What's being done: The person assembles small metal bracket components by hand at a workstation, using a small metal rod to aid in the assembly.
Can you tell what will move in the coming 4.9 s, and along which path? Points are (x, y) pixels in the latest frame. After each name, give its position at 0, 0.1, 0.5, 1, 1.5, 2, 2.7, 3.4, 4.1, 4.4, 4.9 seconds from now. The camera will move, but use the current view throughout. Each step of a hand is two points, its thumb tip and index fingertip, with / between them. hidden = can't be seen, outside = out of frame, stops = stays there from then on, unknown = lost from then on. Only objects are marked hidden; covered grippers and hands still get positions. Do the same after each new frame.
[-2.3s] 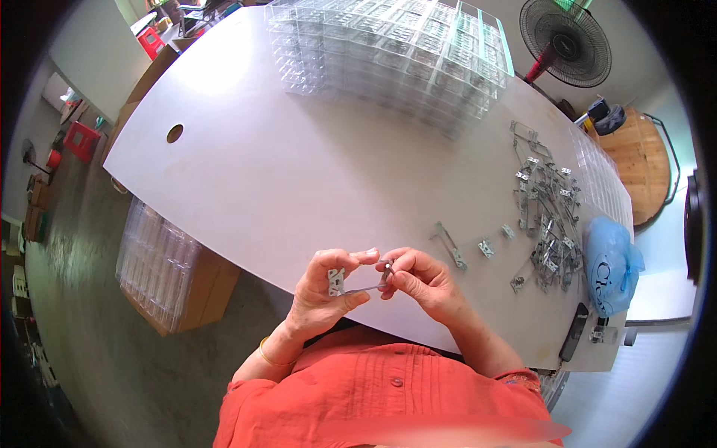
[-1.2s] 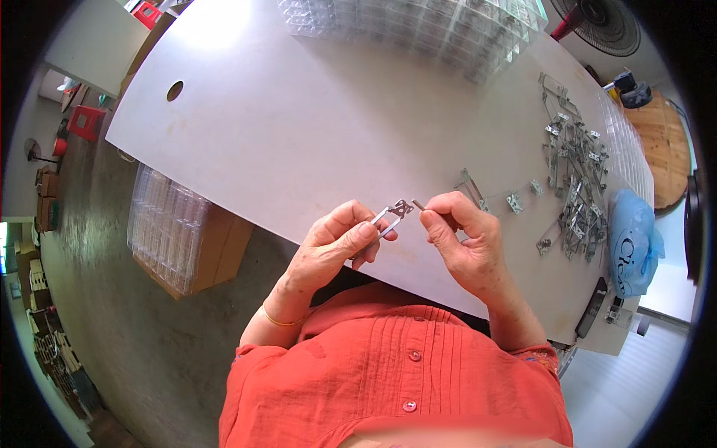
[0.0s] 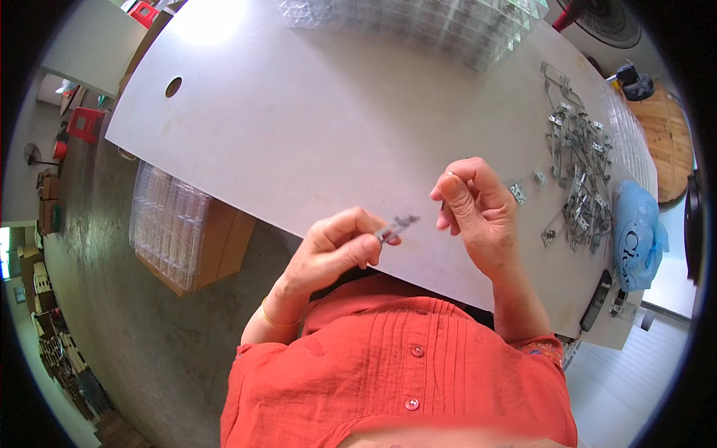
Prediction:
small metal rod: (444, 204) (435, 204) (404, 203) (403, 211) (424, 231) (417, 201) (401, 216) (405, 209) (397, 205) (397, 206) (397, 211)
metal bracket: (389, 232) (376, 220) (376, 217) (379, 234) (393, 249) (382, 227) (369, 220) (348, 208) (346, 195) outside outside
left hand: (378, 238)/(375, 251) (360, 218)/(366, 232) (367, 226)/(372, 233) (379, 248)/(370, 249) (388, 265)/(380, 264) (372, 225)/(369, 242) (373, 236)/(366, 237) (306, 204)/(308, 194) (318, 216)/(329, 211) (239, 19)/(248, 11) outside
right hand: (445, 180)/(443, 193) (439, 192)/(436, 197) (415, 213)/(410, 213) (416, 219)/(404, 215) (416, 205)/(424, 219) (436, 192)/(438, 193) (401, 226)/(416, 226) (413, 221)/(421, 227) (406, 218)/(411, 223) stops

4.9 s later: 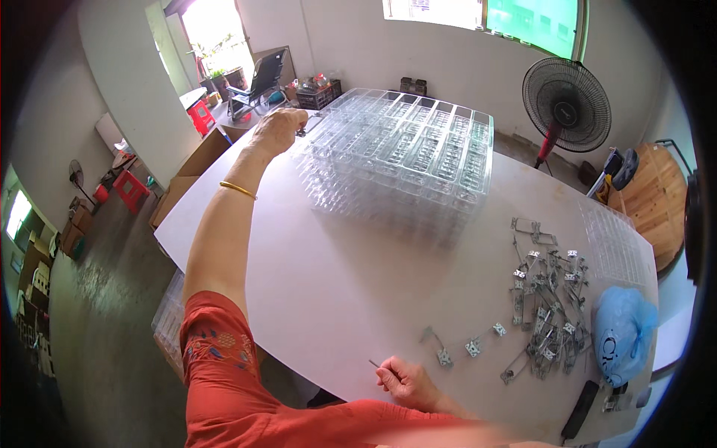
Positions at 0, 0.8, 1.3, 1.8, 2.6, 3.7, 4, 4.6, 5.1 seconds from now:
small metal rod: (375, 364) (367, 373) (346, 397) (344, 390) (347, 385) (349, 385) (391, 366) (474, 319) (474, 320)
metal bracket: (436, 346) (436, 346) (437, 351) (445, 356) (443, 365) stops
metal bracket: (486, 338) (486, 338) (486, 338) (486, 338) (486, 328) (467, 302) (458, 303) (454, 303) (449, 307)
left hand: (300, 123)/(302, 123) (347, 135)/(348, 128) (425, 349)/(445, 333) (431, 345)/(451, 336) (483, 336)/(475, 328) (458, 312)/(455, 319) (448, 314)/(447, 316) (444, 319)/(441, 319) (437, 322)/(435, 323)
right hand: (381, 372)/(384, 375) (375, 381)/(380, 381) (356, 405)/(371, 402) (354, 400)/(366, 396) (356, 396)/(366, 392) (359, 395)/(369, 393) (388, 379)/(395, 379) (472, 330)/(464, 335) (470, 330)/(461, 338)

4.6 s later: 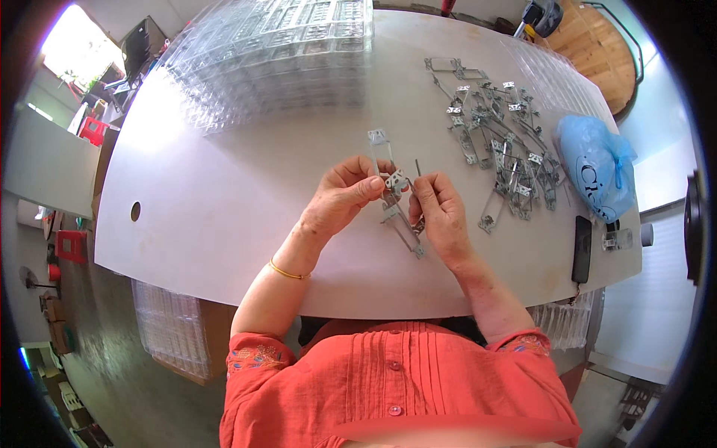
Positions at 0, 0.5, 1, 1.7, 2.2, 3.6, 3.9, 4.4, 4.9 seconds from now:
small metal rod: (418, 169) (416, 168) (413, 171) (440, 174) hidden hidden (410, 131) (383, 162) (327, 197)
metal bracket: (408, 205) (401, 210) (401, 219) (430, 207) (420, 188) hidden hidden hidden (407, 179)
metal bracket: (382, 156) (376, 160) (375, 172) (383, 180) (362, 168) (400, 184) (389, 179) (337, 183) (303, 219)
left hand: (377, 177)/(377, 180) (370, 183)/(369, 186) (368, 194)/(364, 194) (387, 192)/(389, 171) (374, 170)/(377, 156) (390, 162)/(413, 165) (373, 155)/(389, 161) (332, 157)/(352, 156) (301, 205)/(332, 192)
right hand: (420, 182)/(415, 192) (416, 181)/(411, 194) (417, 182)/(409, 195) (443, 186)/(440, 192) (423, 208)/(425, 206) (407, 150)/(404, 155) (413, 142)/(410, 144) (388, 174)/(384, 168) (336, 203)/(332, 201)

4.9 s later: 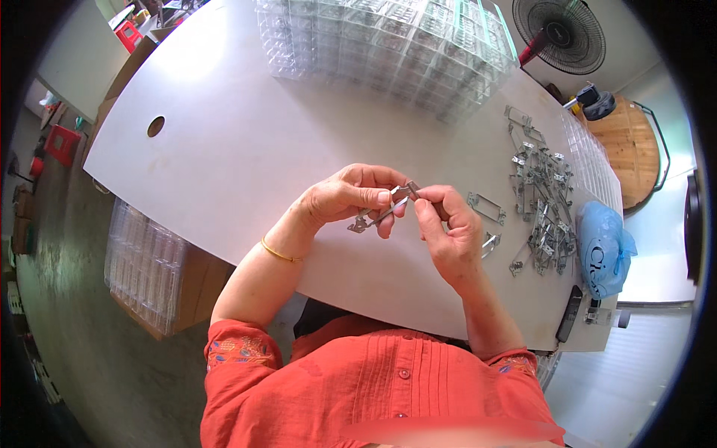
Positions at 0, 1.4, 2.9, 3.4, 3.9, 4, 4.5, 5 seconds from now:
small metal rod: (416, 195) (418, 198) (425, 185) (419, 191) (425, 201) (427, 202) (429, 219) (419, 190)
metal bracket: (383, 207) (385, 207) (379, 196) (385, 204) (395, 220) (397, 221) (390, 236) (386, 208)
left hand: (391, 193)/(413, 191) (392, 200)/(413, 192) (382, 181)/(411, 180) (388, 197)/(410, 190) (404, 224)/(417, 212) (406, 230)/(419, 217) (399, 249)/(418, 238) (391, 189)/(414, 195)
right hand: (423, 205)/(419, 202) (426, 209)/(424, 207) (434, 194)/(429, 191) (424, 202)/(426, 201) (435, 196)/(422, 198) (433, 195)/(425, 203) (430, 187)/(432, 201) (436, 200)/(440, 192)

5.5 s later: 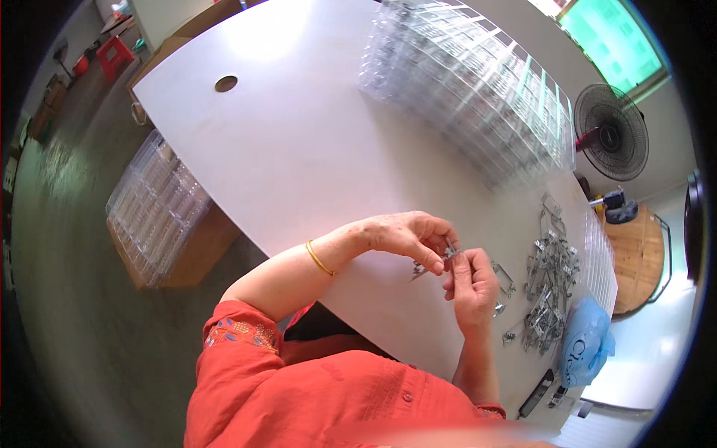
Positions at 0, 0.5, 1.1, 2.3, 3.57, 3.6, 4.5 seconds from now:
small metal rod: (450, 245) (475, 243) (494, 231) (476, 220) (489, 234) (487, 234) (473, 241)
metal bracket: (434, 261) (454, 224) (471, 229) (442, 223) (443, 234) stops
left hand: (445, 270)/(455, 254) (458, 230)/(468, 209) (463, 250)/(476, 221) (450, 206)/(448, 220) (451, 216)/(447, 233) (450, 210)/(446, 228) (450, 225)/(441, 235)
right hand: (460, 255)/(458, 267) (480, 250)/(471, 253) (498, 242)/(494, 243) (479, 232)/(479, 237) (504, 239)/(501, 240) (504, 240)/(502, 241) (473, 248)/(478, 246)

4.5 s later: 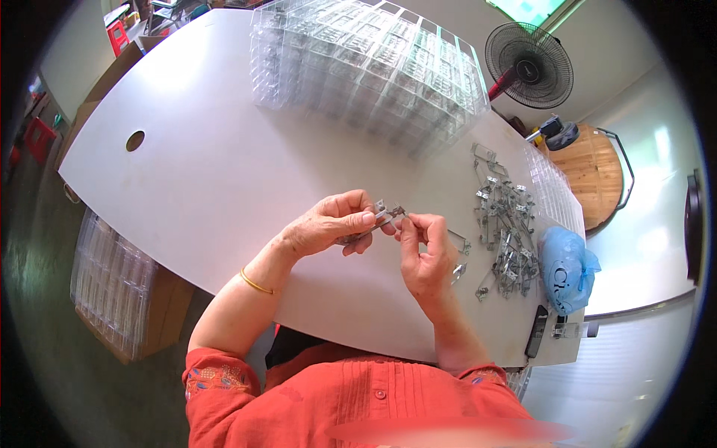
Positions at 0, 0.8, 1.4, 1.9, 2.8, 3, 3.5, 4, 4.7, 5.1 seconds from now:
small metal rod: (404, 216) (403, 252) (400, 216) (381, 229) (393, 230) (402, 223) (403, 235) (406, 229) (404, 232) (403, 236)
metal bracket: (372, 224) (378, 247) (367, 224) (377, 246) (373, 224) (378, 222) (375, 237) (375, 228) (376, 233) (386, 245)
left hand: (373, 210)/(369, 221) (381, 248)/(371, 244) (372, 205)/(371, 219) (382, 255)/(389, 230) (368, 233)/(380, 204) (370, 233)/(381, 201) (370, 223)/(371, 239) (367, 218)/(365, 229) (373, 235)/(368, 243) (374, 248)/(369, 252)
right hand: (406, 223)/(412, 219) (406, 233)/(399, 243) (411, 225)/(415, 220) (401, 232)/(399, 251) (404, 237)/(395, 246) (412, 232)/(403, 241) (403, 248)/(406, 250) (411, 242)/(414, 245) (406, 242)/(406, 249) (403, 247)/(397, 236)

